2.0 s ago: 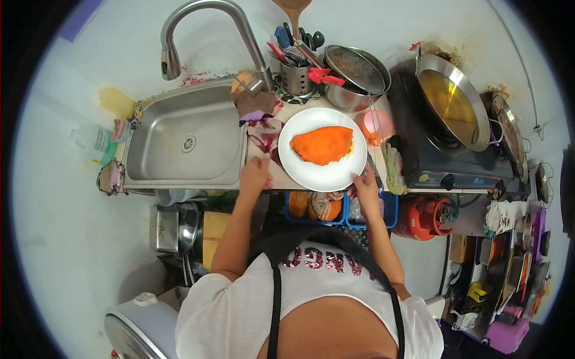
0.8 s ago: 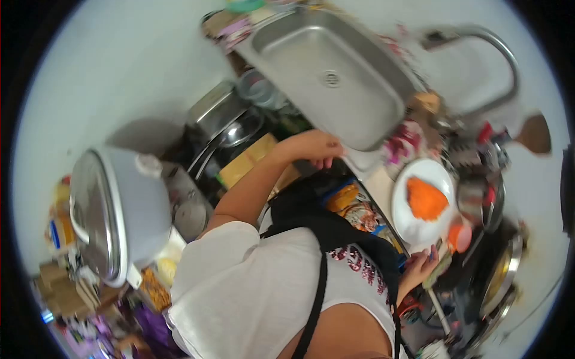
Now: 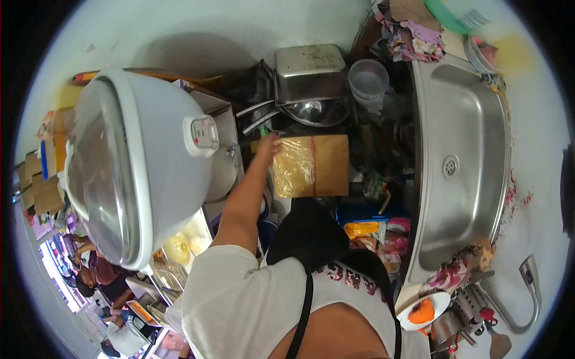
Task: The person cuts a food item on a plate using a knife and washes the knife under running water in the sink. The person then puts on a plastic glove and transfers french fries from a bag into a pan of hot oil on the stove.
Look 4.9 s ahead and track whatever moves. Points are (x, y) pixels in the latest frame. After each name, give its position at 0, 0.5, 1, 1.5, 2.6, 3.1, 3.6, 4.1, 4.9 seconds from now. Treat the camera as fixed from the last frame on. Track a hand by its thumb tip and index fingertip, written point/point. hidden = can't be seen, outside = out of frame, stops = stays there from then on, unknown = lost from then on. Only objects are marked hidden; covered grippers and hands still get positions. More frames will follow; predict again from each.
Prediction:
wooden-handled kitchen knife: hidden hidden (224, 109) (240, 116) (235, 122) (318, 140) (443, 335) (427, 357) (428, 335)
left hand: (274, 134)/(276, 134) (225, 107)/(227, 108) (228, 103)/(231, 103) (250, 112)/(250, 118) (243, 126)/(237, 130) (319, 175)/(312, 168) (417, 331)/(425, 320) (414, 333)/(425, 331) (421, 307)/(430, 304)
right hand: (347, 243)/(346, 240) (352, 252)/(351, 251) (357, 238)/(356, 236) (362, 247)/(363, 242) (364, 247)/(363, 243) (375, 271)/(374, 261) (423, 341)/(436, 334) outside/(420, 358) (434, 337)/(426, 337)

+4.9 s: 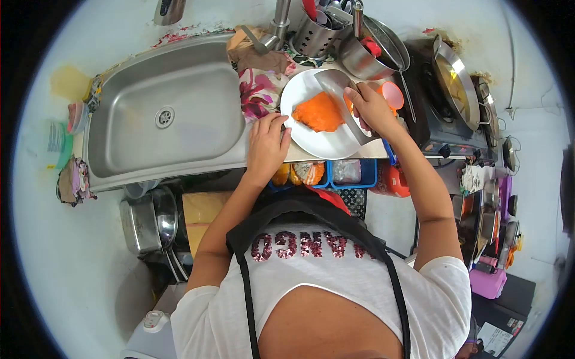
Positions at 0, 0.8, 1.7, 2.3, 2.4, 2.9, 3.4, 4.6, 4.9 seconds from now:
wooden-handled kitchen knife: (346, 101) (342, 101) (342, 99) (341, 100) (340, 100) (338, 100) (334, 102) (329, 103) (328, 102)
right hand: (347, 90)/(355, 101) (344, 92)/(352, 98) (343, 89)/(351, 97) (343, 92)/(352, 97) (342, 92)/(352, 96) (339, 93)/(351, 96) (335, 97)/(347, 99) (330, 98)/(342, 100) (330, 99)/(342, 101)

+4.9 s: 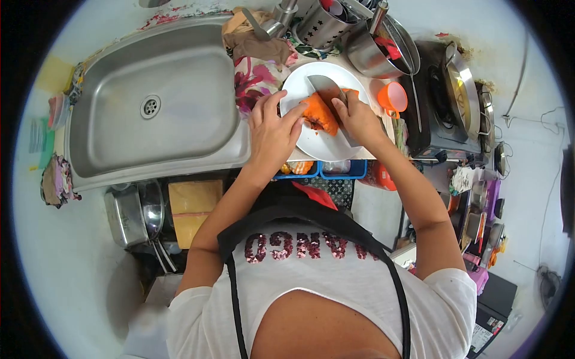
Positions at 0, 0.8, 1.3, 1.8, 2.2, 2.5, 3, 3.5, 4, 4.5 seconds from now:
wooden-handled kitchen knife: (332, 101) (338, 99) (346, 106) (341, 108) (341, 104) (352, 110) (358, 125) (364, 133) stops
right hand: (335, 99)/(347, 101) (343, 97)/(351, 102) (355, 104)/(360, 109) (343, 109)/(354, 110) (343, 110)/(353, 108) (357, 107)/(362, 108) (362, 127)/(369, 126) (369, 134)/(374, 135) (372, 139)/(377, 135) (368, 141)/(373, 136)

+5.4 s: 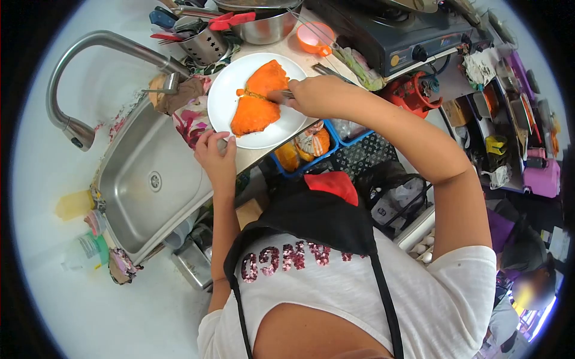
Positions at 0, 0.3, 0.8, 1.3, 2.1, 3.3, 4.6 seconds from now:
wooden-handled kitchen knife: (284, 96) (279, 104) (296, 96) (285, 98) (299, 99) (276, 93) (252, 85)
right hand: (291, 104)/(301, 95) (290, 114)/(300, 104) (304, 102)/(314, 94) (295, 107)/(304, 99) (305, 103)/(314, 96) (282, 102)/(295, 95) (257, 93)/(270, 88)

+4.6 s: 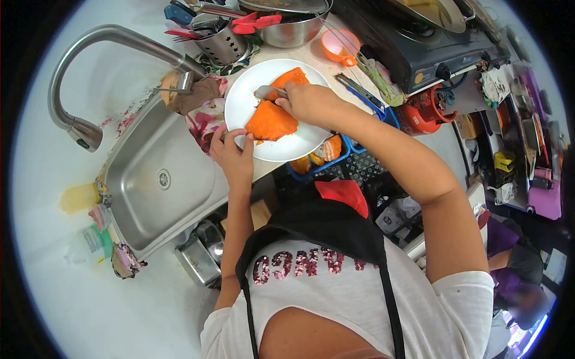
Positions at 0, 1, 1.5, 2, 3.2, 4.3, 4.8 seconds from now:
wooden-handled kitchen knife: (273, 93) (264, 91) (259, 94) (260, 95) (307, 84) (318, 114) (321, 111)
left hand: (250, 137)/(243, 131) (244, 138)/(236, 130) (244, 139)/(236, 130) (247, 140)/(238, 132) (241, 137)/(235, 130) (243, 134)/(237, 125) (239, 139)/(232, 126)
right hand: (279, 103)/(292, 98) (266, 98)/(281, 91) (264, 102)/(275, 93) (266, 103)/(277, 96) (310, 90)/(320, 87) (324, 121)/(334, 121) (328, 119)/(338, 114)

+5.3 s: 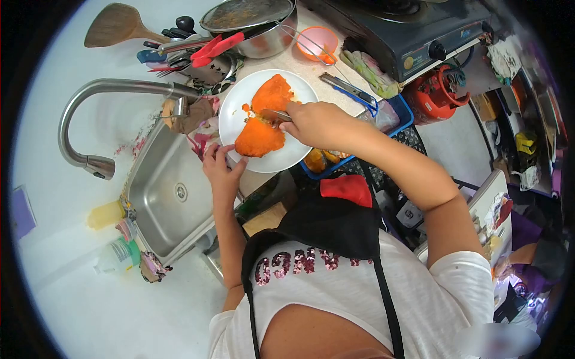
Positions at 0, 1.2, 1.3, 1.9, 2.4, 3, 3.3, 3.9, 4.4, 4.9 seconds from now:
orange fried empanada: (264, 118) (264, 118) (264, 118) (264, 118) (264, 118) (264, 118) (264, 118) (261, 127) (257, 131) (257, 131)
wooden-handled kitchen knife: (279, 116) (248, 106) (246, 106) (245, 107) (241, 106) (241, 107) (261, 117) (250, 109) (247, 110) (242, 112)
right hand: (284, 127)/(297, 117) (253, 115)/(264, 107) (253, 114)/(264, 106) (252, 115)/(264, 105) (248, 115)/(260, 105) (248, 113)/(260, 104) (257, 109)/(272, 109) (254, 114)/(267, 104) (254, 119)/(265, 109) (250, 120)/(262, 111)

